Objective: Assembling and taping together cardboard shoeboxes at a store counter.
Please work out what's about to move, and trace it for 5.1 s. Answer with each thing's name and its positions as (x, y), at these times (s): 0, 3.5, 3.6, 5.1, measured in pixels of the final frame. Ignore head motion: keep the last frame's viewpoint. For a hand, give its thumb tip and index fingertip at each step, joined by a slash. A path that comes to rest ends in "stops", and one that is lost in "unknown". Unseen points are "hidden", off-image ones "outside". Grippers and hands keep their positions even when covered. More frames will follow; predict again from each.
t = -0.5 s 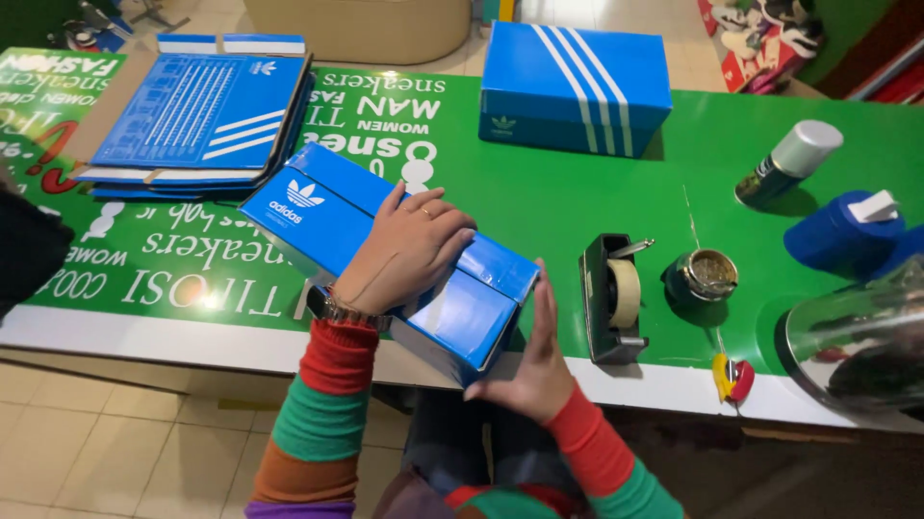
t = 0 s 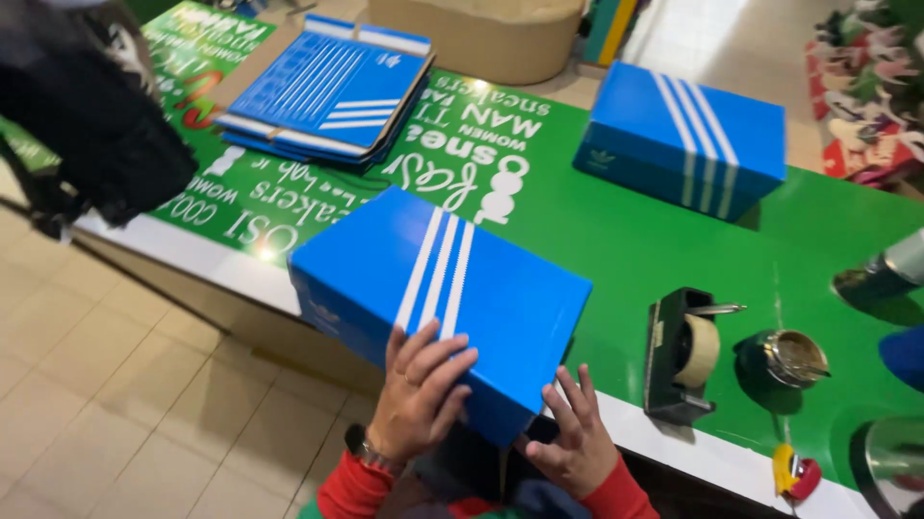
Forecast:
assembled blue Adidas shoebox: (440, 310) (776, 69) (735, 83) (735, 83)
left hand: (466, 382)/(474, 352) (641, 19)/(632, 58) (633, 29)/(615, 60) (381, 125)/(380, 133)

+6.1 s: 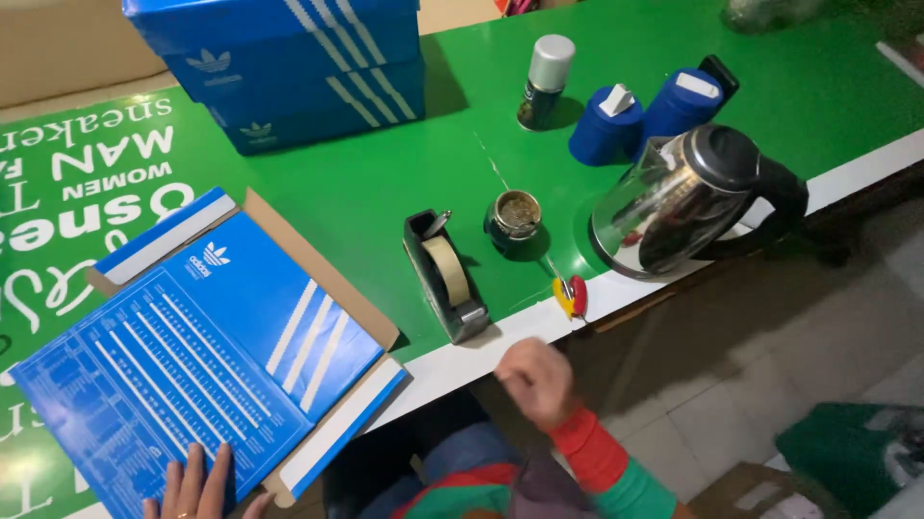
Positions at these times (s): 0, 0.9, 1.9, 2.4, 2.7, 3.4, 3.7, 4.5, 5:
flattened blue Adidas shoebox: (209, 360) (204, 355) (204, 355) (204, 355) (204, 355) (204, 355) (204, 355) (5, 462) outside
metal-rimmed mate cup: (514, 219) (533, 236) (494, 490) (456, 516) outside (430, 283) (419, 224) (427, 232) (427, 232)
left hand: (267, 492)/(222, 448) (460, 369)/(403, 308) (495, 325)/(463, 265) (294, 441)/(205, 412) (289, 437)/(238, 405) (261, 435)/(207, 400) (232, 441)/(228, 396) outside outside
right hand: (501, 366)/(505, 359) (516, 270)/(552, 207) (511, 472)/(518, 414) (492, 508)/(493, 442) (486, 515)/(490, 442) (424, 320)/(454, 242) (405, 249)/(443, 196) (366, 439)/(349, 380) (369, 426)/(330, 424)

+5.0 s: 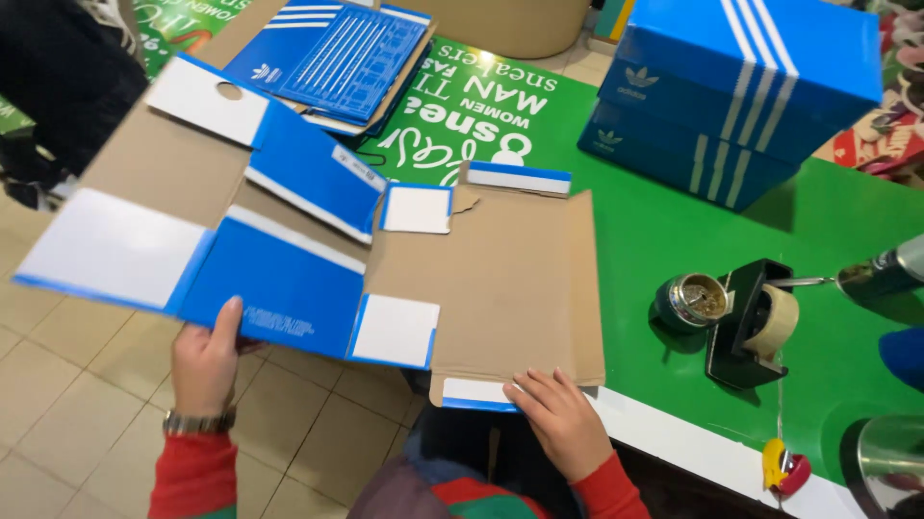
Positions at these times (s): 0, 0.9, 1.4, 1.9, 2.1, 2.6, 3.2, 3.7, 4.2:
flattened blue Adidas shoebox: (339, 252) (337, 288) (330, 262) (434, 243) (443, 261) (449, 248) (456, 256) (414, 285) (379, 271)
left hand: (231, 304)/(240, 299) (340, 416)/(324, 394) unknown
right hand: (531, 411)/(511, 384) (444, 388)/(427, 391) (441, 350)/(428, 353) (545, 241)/(559, 221) (525, 294)/(535, 262) (493, 340)/(531, 290) (498, 472)/(500, 399) (563, 442)/(536, 420) (586, 368)/(562, 337)

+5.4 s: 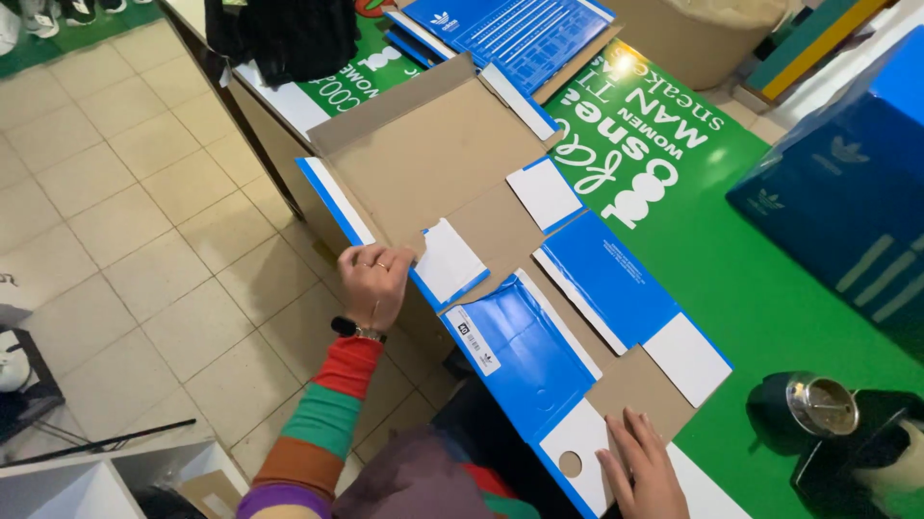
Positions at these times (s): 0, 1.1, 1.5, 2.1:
flattened blue Adidas shoebox: (513, 267) (506, 266) (528, 256) (523, 266)
left hand: (402, 258)/(408, 252) (471, 324)/(460, 274) (531, 329)/(516, 280) (500, 338)/(498, 322)
right hand: (603, 454)/(612, 419) (587, 483)/(622, 460) (647, 499)/(652, 481) outside/(678, 497)

